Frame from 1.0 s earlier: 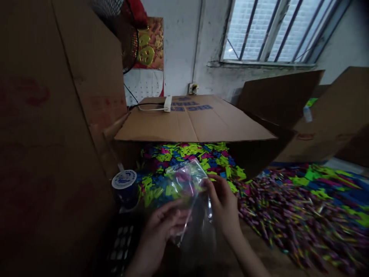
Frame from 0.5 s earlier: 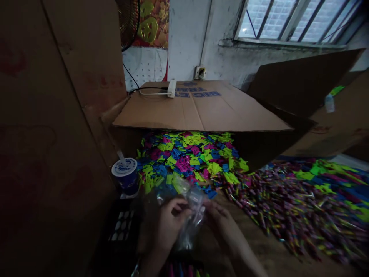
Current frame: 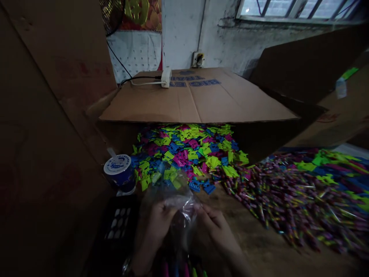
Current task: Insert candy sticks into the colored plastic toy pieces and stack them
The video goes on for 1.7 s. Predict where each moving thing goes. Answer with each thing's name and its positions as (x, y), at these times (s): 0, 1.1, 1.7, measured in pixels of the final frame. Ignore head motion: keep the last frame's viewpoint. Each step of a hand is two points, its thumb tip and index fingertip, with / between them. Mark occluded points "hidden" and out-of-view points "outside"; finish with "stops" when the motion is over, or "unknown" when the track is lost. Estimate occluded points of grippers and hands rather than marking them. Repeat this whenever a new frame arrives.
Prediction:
clear plastic bag: (176, 206) (167, 213) (179, 234)
left hand: (184, 202)/(184, 204) (153, 207)/(154, 208) (149, 259)/(158, 245)
right hand: (195, 204)/(186, 210) (193, 213)/(192, 213) (211, 265)/(212, 253)

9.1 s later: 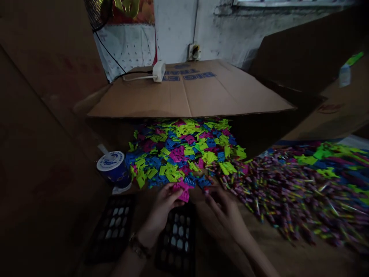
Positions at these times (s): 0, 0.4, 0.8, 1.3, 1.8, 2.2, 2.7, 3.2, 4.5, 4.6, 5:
black perforated tray: (177, 236) (177, 236) (177, 236) (177, 236) (177, 236) (177, 236) (177, 236) (152, 232) (144, 223) stops
pink plastic toy piece: (182, 191) (181, 203) (182, 218) (182, 219) (190, 227) (193, 230) (185, 224) (194, 208) hidden hidden (195, 209)
blue plastic toy piece: (190, 182) (190, 182) (190, 182) (190, 182) (190, 182) (190, 182) (190, 182) (190, 182) (187, 208) (187, 211) (183, 213)
wrapped candy stick: (208, 192) (192, 211) (188, 227) (189, 227) (200, 236) (203, 237) hidden hidden hidden hidden hidden
wrapped candy stick: hidden hidden hidden hidden hidden hidden hidden hidden (199, 213) (198, 217) (195, 221)
left hand: (182, 189)/(181, 186) (181, 199)/(179, 194) (182, 214)/(180, 200) (185, 217)/(180, 199) (197, 226)/(192, 212) (198, 226)/(192, 211) (184, 219)/(179, 202) (152, 234)/(155, 217) (190, 206)/(186, 195) (190, 209)/(186, 197) (189, 214)/(184, 198)
right hand: (207, 195)/(204, 192) (193, 215)/(190, 212) (190, 229)/(188, 224) (190, 227)/(191, 230) (202, 238)/(202, 242) (204, 237)/(203, 242) (195, 232)/(190, 228) (208, 217)/(200, 212) (203, 214)/(200, 210) (202, 216)/(199, 214) (198, 220)/(199, 223)

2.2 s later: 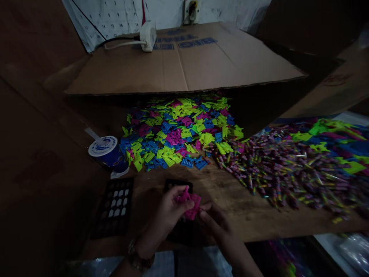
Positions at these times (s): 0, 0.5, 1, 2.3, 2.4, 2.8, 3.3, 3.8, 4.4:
black perforated tray: (180, 221) (180, 221) (152, 209) (138, 206) stops
pink plastic toy piece: (190, 205) (183, 200) (191, 186) hidden hidden (192, 187) stops
blue plastic toy piece: (187, 162) (187, 162) (187, 162) (184, 186) (184, 188) (180, 190) (181, 194) (186, 183) (181, 190)
wrapped candy stick: (200, 210) hidden hidden hidden hidden hidden hidden (202, 196) (202, 196)
wrapped candy stick: hidden hidden hidden (196, 189) (195, 193) (192, 197) (192, 198) hidden hidden
left hand: (195, 201)/(189, 188) (181, 196)/(176, 181) (153, 211)/(154, 196) (187, 184)/(183, 175) (187, 187)/(184, 176) (186, 191)/(182, 178) (186, 192)/(181, 182) (197, 171)/(195, 163) (203, 170)/(198, 161)
right hand: (201, 210)/(200, 214) (192, 206)/(187, 203) (204, 193)/(197, 188) (200, 190)/(197, 187) (199, 192)/(196, 190) (195, 196)/(196, 199) (195, 196)/(194, 199) (225, 172)/(222, 166) (216, 178)/(214, 175)

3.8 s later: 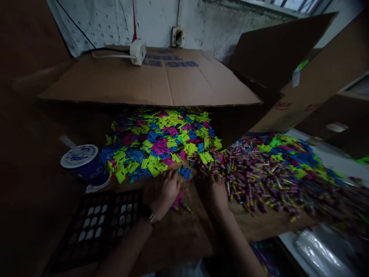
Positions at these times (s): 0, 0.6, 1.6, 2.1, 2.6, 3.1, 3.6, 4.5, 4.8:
blue plastic toy piece: (170, 194) (161, 199) stops
blue plastic toy piece: (185, 172) (181, 180) (165, 197) (168, 198) (162, 198) (149, 198) stops
neon green plastic toy piece: hidden hidden hidden hidden hidden (152, 171) (154, 171) (162, 195) (162, 199)
wrapped candy stick: hidden (199, 187) (179, 199) (180, 201) (172, 202) hidden hidden hidden hidden
wrapped candy stick: hidden hidden (193, 182) (193, 182) (193, 182) (190, 187) (187, 192) (174, 200) (172, 205)
left hand: (181, 181)/(180, 173) (187, 180)/(182, 171) (170, 193)/(168, 188) (171, 194)/(170, 188) (166, 197)/(164, 189) (156, 170)/(154, 161) (158, 168)/(154, 167) (166, 196)/(162, 184) (165, 203)/(166, 192)
right hand: (206, 182)/(204, 176) (198, 188)/(196, 185) (181, 201)/(178, 198) (183, 203)/(180, 200) (174, 201)/(172, 202) (198, 187)/(194, 182) (182, 191)/(186, 197) (174, 207)/(175, 201) (173, 209)/(173, 206)

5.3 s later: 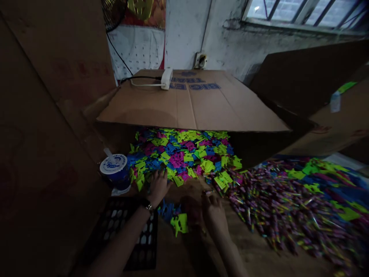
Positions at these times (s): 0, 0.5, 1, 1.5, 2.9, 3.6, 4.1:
neon green plastic toy piece: (167, 175) (177, 196) (180, 220) (179, 206) (156, 231) (157, 270) (180, 247)
blue plastic toy piece: hidden hidden hidden hidden hidden (152, 199) (152, 178)
wrapped candy stick: (208, 193) (189, 208) (196, 234) (192, 214) (167, 234) outside hidden
left hand: (172, 180)/(171, 173) (169, 188)/(171, 187) (189, 227)/(180, 211) (185, 208)/(177, 201) (161, 233)/(155, 229) outside/(152, 275) (160, 183)/(161, 174)
right hand: (206, 205)/(200, 197) (195, 207)/(189, 204) (204, 239)/(199, 244) (196, 217)/(193, 213) (167, 243)/(166, 240) outside (202, 211)/(200, 210)

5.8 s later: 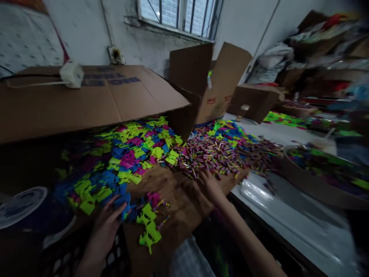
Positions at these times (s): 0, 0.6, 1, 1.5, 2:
blue plastic toy piece: hidden (116, 230) (123, 229) (121, 234) (119, 237)
right hand: (201, 178)/(196, 171) (180, 172)/(176, 171) (182, 166)/(185, 169) (176, 174)/(177, 179) (174, 182)/(168, 182)

